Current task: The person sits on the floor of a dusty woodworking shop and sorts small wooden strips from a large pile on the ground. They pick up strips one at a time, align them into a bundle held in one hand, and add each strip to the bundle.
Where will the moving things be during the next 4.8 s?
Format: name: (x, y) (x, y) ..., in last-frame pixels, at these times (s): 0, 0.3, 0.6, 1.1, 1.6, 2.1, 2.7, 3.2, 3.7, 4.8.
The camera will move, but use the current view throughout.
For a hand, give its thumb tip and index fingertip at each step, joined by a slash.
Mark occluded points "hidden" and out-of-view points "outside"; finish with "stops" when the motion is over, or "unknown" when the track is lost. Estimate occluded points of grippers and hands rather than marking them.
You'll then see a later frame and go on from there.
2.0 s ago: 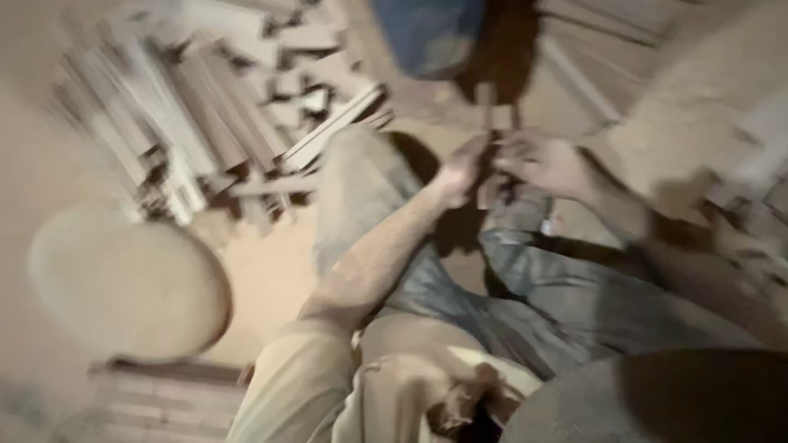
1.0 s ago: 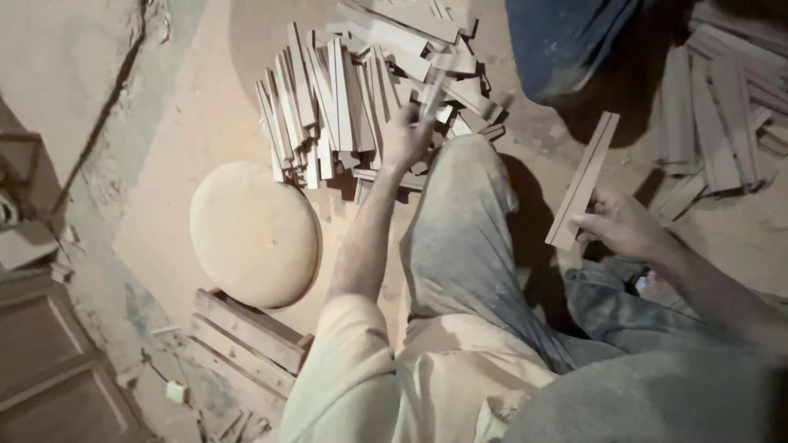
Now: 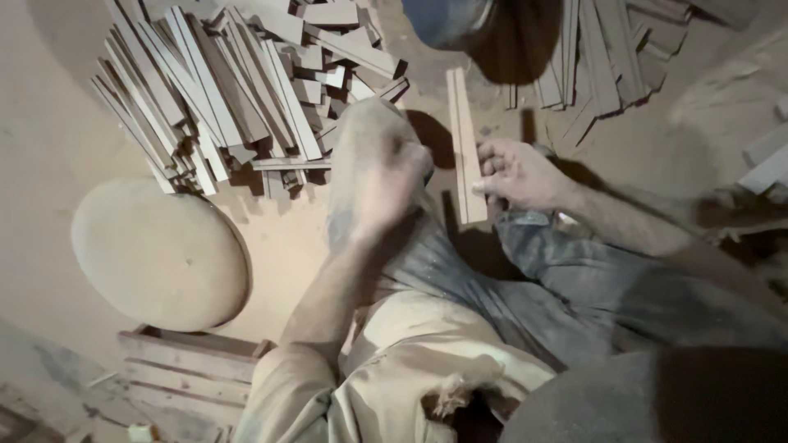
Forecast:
bundle of wooden strips: (465, 145) (476, 136) (479, 136) (475, 137) (489, 134) (483, 139) (496, 143) stops
tapered wooden strip: hidden hidden hidden hidden hidden hidden (562, 162) (493, 144) hidden hidden
left hand: (415, 163)/(404, 146) (473, 128)/(492, 135) (469, 123)/(498, 129) (472, 123)/(494, 126) (475, 131)/(497, 132) (475, 124)/(497, 136) (490, 128)/(517, 144) (484, 135)/(507, 152) (488, 131)/(511, 152) (495, 137)/(504, 142)
right hand: (477, 189)/(466, 170) (543, 106)/(562, 91) (554, 89)/(563, 62) (496, 173)/(492, 124) (507, 174)/(501, 138) (579, 98)/(593, 78) (640, 139)/(634, 139) (537, 120)/(560, 100) (622, 97)/(610, 84) (607, 84)/(610, 80)

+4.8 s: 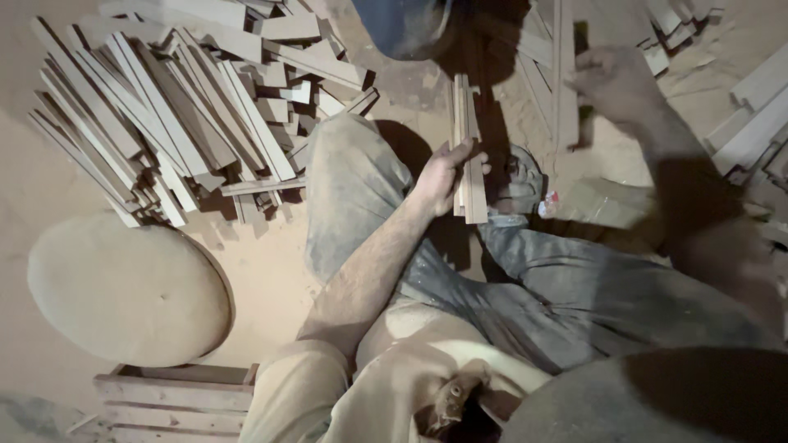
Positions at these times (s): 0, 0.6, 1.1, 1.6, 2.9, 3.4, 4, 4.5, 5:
bundle of wooden strips: (468, 148) (473, 149) (467, 144) (465, 142) (479, 145) (469, 133) (268, 179) hidden hidden
tapered wooden strip: (564, 76) (474, 144) hidden hidden hidden hidden hidden hidden hidden
left hand: (466, 140)/(475, 143) (469, 147)/(486, 147) (470, 142)/(478, 140) (463, 141)/(482, 139) (472, 145)/(490, 140) (467, 142)/(491, 136) (264, 181)/(283, 155) (129, 130)/(120, 128) (505, 195)/(495, 182)
right hand: (569, 81)/(572, 75) (491, 161)/(496, 157) (543, 85)/(558, 70) (495, 170)/(496, 146) (512, 161)/(505, 154) (536, 118)/(543, 103) (537, 98)/(549, 69) (577, 113)/(595, 98) (578, 96)/(598, 79)

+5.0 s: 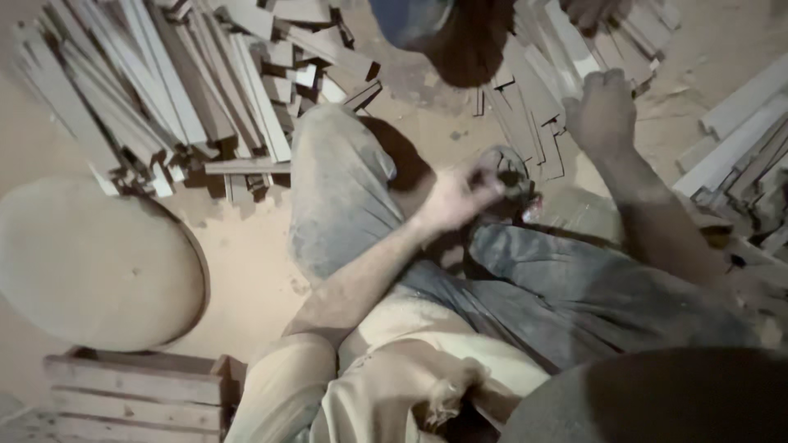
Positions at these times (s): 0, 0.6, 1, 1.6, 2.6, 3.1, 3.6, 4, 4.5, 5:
bundle of pale and tan wooden strips: hidden (552, 95) (463, 139) (469, 144) (463, 133) (462, 132) (461, 133) (460, 134) (467, 140) (445, 168)
pale wooden strip: hidden hidden hidden hidden hidden (551, 82) (545, 105) (469, 133) hidden hidden
tapered wooden strip: hidden hidden hidden hidden hidden hidden hidden hidden (527, 120) (459, 167)
left hand: (495, 191)/(486, 179) (491, 153)/(490, 161) (465, 130)/(487, 137) (461, 134)/(485, 146) (452, 123)/(493, 131) (453, 121)/(480, 129) (465, 121)/(481, 128) (457, 121)/(483, 133) (463, 131)/(485, 135) (437, 160)/(462, 162)
right hand: (567, 107)/(586, 93) (555, 135)/(558, 127) (585, 99)/(600, 83) (485, 198)/(500, 169) (483, 190)/(490, 168) (561, 116)/(577, 106) (564, 151)/(573, 134) (506, 134)/(517, 134) (518, 150)/(536, 139) (520, 109)/(538, 102)

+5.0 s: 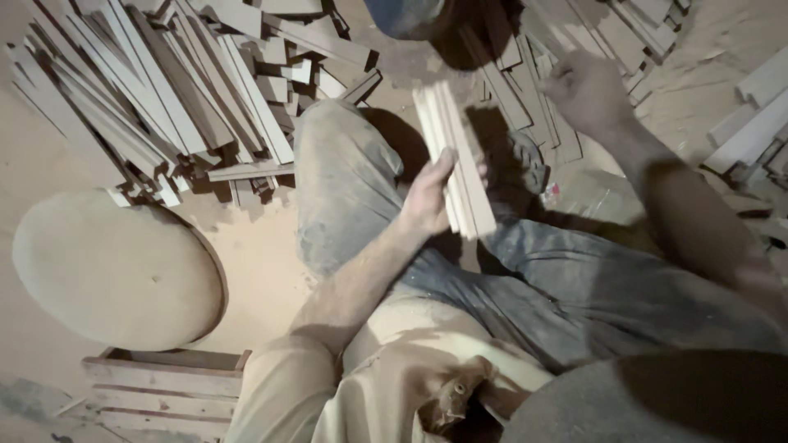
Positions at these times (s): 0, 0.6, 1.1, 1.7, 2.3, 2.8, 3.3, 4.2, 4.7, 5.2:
bundle of pale and tan wooden strips: (453, 160) (458, 144) (457, 148) (461, 145) (462, 150) (465, 150) (475, 149) (472, 154) (477, 154) (482, 157)
tapered wooden strip: hidden (523, 94) (472, 146) hidden hidden hidden hidden hidden hidden hidden
tapered wooden strip: hidden hidden hidden hidden hidden (565, 112) (496, 146) hidden hidden hidden
tapered wooden strip: hidden hidden hidden hidden hidden hidden hidden (555, 128) (491, 157) (483, 169)
left hand: (445, 152)/(472, 152) (459, 138)/(480, 136) (455, 141)/(471, 133) (469, 143)/(483, 130) (458, 154)/(479, 140) (465, 152)/(483, 139) (472, 159)/(491, 143) (467, 164)/(489, 144) (472, 162)/(492, 139) (470, 142)/(462, 115)
right hand: (533, 90)/(552, 80) (536, 155)/(539, 147) (497, 70)/(518, 54) (510, 201)/(508, 153) (570, 126)/(588, 111) (561, 139)/(575, 125) (510, 174)/(517, 145) (582, 106)/(573, 81) (514, 157)/(507, 102) (485, 185)/(481, 133)

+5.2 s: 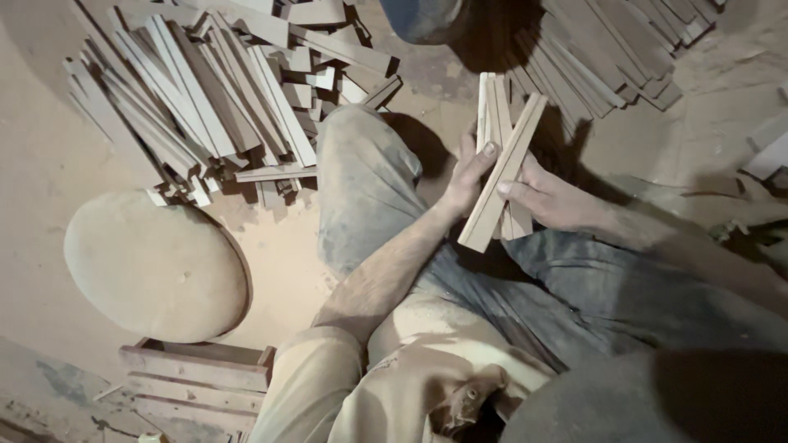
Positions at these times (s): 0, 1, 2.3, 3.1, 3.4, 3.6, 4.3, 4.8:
bundle of pale and tan wooden strips: (502, 160) (450, 155) (146, 180) stops
bundle of tan wooden strips: hidden hidden (508, 139) (459, 127) (465, 126) (506, 162) (495, 148) (474, 133)
tapered wooden strip: (504, 172) (465, 150) hidden hidden hidden hidden hidden hidden
tapered wooden strip: hidden hidden hidden (575, 57) (571, 141) (510, 169) hidden hidden
left hand: (491, 145)/(484, 118) (478, 141)/(467, 118) (483, 134)/(486, 127) (451, 120)/(469, 124) (467, 123)/(478, 131) (491, 149)/(523, 164) (483, 126)/(518, 140) (470, 124)/(492, 138)
right hand: (505, 187)/(502, 136) (500, 177)/(493, 133) (506, 141)/(516, 123) (612, 71)/(617, 59) (622, 93)/(618, 70) (553, 105)/(553, 97) (631, 68)/(638, 52) (662, 111)/(644, 86)

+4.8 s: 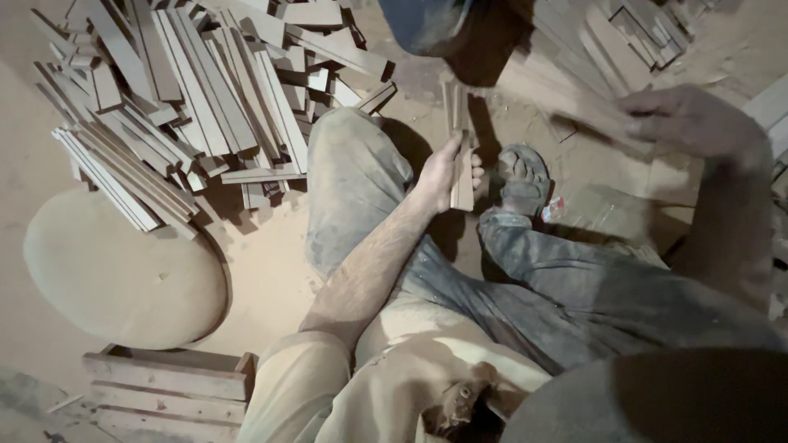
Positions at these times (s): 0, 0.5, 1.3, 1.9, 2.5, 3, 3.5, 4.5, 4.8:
bundle of tan wooden strips: (458, 141) (485, 154) (478, 146) (470, 145) (487, 147) (474, 153) (465, 147) (461, 148) (468, 152)
left hand: (454, 132)/(475, 146) (490, 169)/(507, 175) (480, 166)/(501, 161) (479, 151)/(492, 157) (488, 154)/(487, 171) (469, 144)/(488, 154) (469, 138)/(482, 150) (473, 142)/(484, 151) (483, 152)/(490, 156)
right hand: (632, 127)/(615, 104) (535, 116)/(541, 74) (519, 131)/(515, 115) (515, 141)/(514, 121) (501, 142)/(497, 129) (533, 110)/(537, 104) (534, 136)/(555, 120) (571, 132)/(601, 87) (500, 205)/(515, 154)

